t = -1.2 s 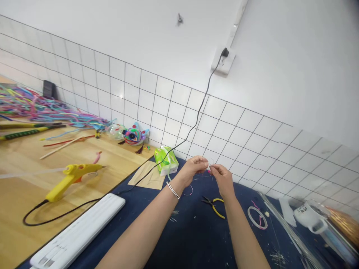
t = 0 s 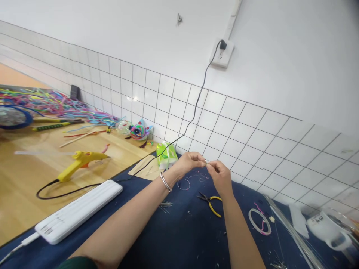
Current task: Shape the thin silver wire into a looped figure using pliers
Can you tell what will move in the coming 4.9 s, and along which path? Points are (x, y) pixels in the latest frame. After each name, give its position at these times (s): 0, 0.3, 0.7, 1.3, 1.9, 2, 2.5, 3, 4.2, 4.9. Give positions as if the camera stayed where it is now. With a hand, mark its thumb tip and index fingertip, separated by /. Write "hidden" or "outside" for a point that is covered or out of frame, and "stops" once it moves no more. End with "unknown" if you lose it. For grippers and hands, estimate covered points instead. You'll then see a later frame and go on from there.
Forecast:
thin silver looped wire figure: (204, 169) (204, 168) (202, 169) (202, 167) (202, 172) (202, 172) (203, 177) (209, 175) (209, 171) (207, 173)
left hand: (206, 165)/(205, 163) (204, 156)/(204, 158) (202, 153)/(202, 157) (203, 155)/(202, 154) (202, 162)/(201, 163) (203, 161)/(202, 162) (206, 164)/(205, 166) (210, 166)/(209, 167) (206, 160)/(206, 161) (208, 166)/(206, 169)
right hand: (209, 166)/(208, 167) (214, 163)/(211, 164) (211, 164)/(208, 167) (210, 166)/(207, 168) (211, 167)/(209, 170) (211, 167)/(208, 169) (211, 172)/(210, 175) (216, 170)/(214, 172) (219, 168)/(215, 170) (215, 168)/(213, 169)

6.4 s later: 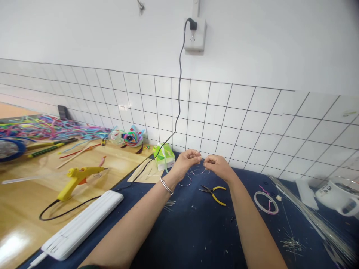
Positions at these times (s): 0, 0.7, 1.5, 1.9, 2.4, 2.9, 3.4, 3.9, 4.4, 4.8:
thin silver looped wire figure: (199, 167) (201, 167) (202, 165) (203, 168) (200, 168) (202, 171) (203, 168) (201, 168) (204, 168) (205, 179)
left hand: (201, 158)/(200, 156) (202, 159)/(202, 156) (199, 160)/(198, 159) (202, 163)/(199, 161) (199, 159)/(196, 155) (205, 165)/(202, 159) (199, 160)/(197, 160) (198, 161)/(197, 161) (201, 163)/(202, 163) (202, 169)/(201, 171)
right hand: (207, 165)/(205, 166) (208, 155)/(207, 162) (211, 158)/(209, 162) (210, 161)/(207, 162) (208, 164)/(206, 168) (209, 163)/(207, 165) (212, 160)/(209, 162) (209, 166)/(205, 160) (211, 160)/(209, 160) (212, 171)/(211, 171)

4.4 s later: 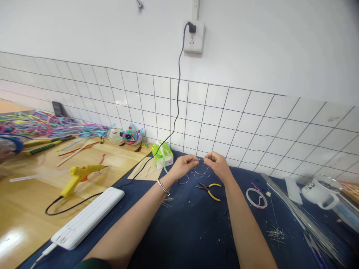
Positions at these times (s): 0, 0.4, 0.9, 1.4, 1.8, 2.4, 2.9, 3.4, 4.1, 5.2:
thin silver looped wire figure: (200, 167) (201, 177) (197, 187) (199, 182) (203, 186) (200, 182) (199, 181) (197, 184) (197, 186) (198, 194)
left hand: (198, 163)/(199, 163) (198, 168)/(198, 170) (193, 181)/(191, 183) (195, 183)/(193, 185) (197, 184)/(196, 181) (197, 182)/(194, 183) (193, 177)/(191, 179) (194, 178)/(192, 183) (194, 180)/(192, 184) (200, 185)/(197, 188)
right hand: (207, 160)/(205, 160) (207, 170)/(207, 170) (204, 189)/(203, 184) (208, 188)/(205, 190) (212, 187)/(210, 191) (207, 189)/(204, 192) (207, 189)/(204, 193) (202, 193)/(200, 197) (198, 198)/(201, 195) (203, 192)/(203, 196)

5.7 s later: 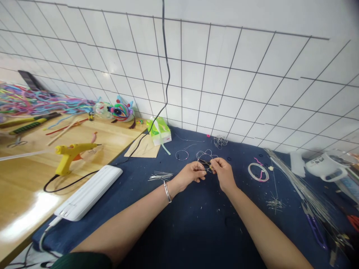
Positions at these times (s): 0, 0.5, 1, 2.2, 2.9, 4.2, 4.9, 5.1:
thin silver looped wire figure: (206, 161) (206, 160) (204, 160) (206, 159) (203, 168) (203, 168) (200, 169) (198, 169)
left hand: (206, 172)/(204, 170) (198, 165)/(197, 155) (198, 167)/(200, 157) (199, 162)/(198, 165) (199, 164)/(200, 166) (199, 161)/(200, 162) (195, 160)/(198, 163) (195, 159)/(197, 161)
right hand: (214, 161)/(212, 164) (213, 163)/(212, 165) (212, 163)/(210, 163) (212, 163)/(211, 164) (211, 165)/(207, 158) (212, 164)/(210, 158) (208, 167)/(206, 162) (207, 168)/(205, 163)

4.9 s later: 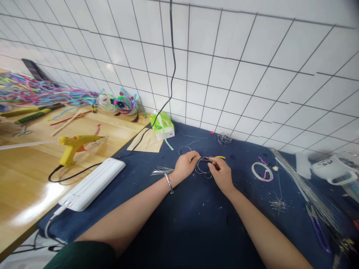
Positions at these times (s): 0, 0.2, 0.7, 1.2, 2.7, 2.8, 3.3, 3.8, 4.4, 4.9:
thin silver looped wire figure: (204, 167) (202, 166) (201, 167) (201, 174) (209, 168) (209, 168) (208, 170) (209, 177) (212, 178) (213, 180)
left hand: (199, 157)/(201, 160) (198, 156)/(201, 158) (199, 157)/(201, 159) (202, 162)/(205, 163) (205, 164)/(204, 167) (205, 164)/(204, 167) (204, 161)/(204, 164) (209, 169)/(207, 168) (211, 170)/(208, 169) (212, 170)/(209, 170)
right hand: (212, 165)/(210, 159) (211, 165)/(209, 160) (209, 165)/(209, 160) (209, 167)/(206, 169) (216, 162)/(212, 163) (215, 162)/(212, 163) (213, 163)/(210, 165) (213, 162)/(208, 161) (219, 158)/(213, 165) (222, 158)/(215, 167)

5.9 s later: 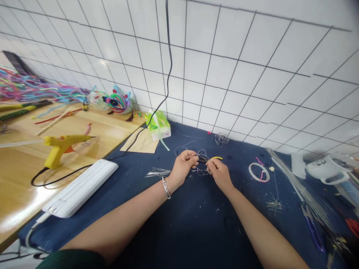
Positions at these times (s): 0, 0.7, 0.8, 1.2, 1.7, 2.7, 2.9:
left hand: (198, 157)/(197, 156) (199, 157)/(201, 155) (199, 156)/(201, 153) (199, 158)/(199, 162) (197, 157)/(199, 159) (203, 164)/(203, 163) (203, 164)/(203, 164)
right hand: (211, 163)/(208, 166) (209, 164)/(206, 167) (212, 162)/(208, 165) (215, 160)/(211, 163) (213, 162)/(213, 160) (212, 163)/(210, 158) (213, 162)/(209, 163)

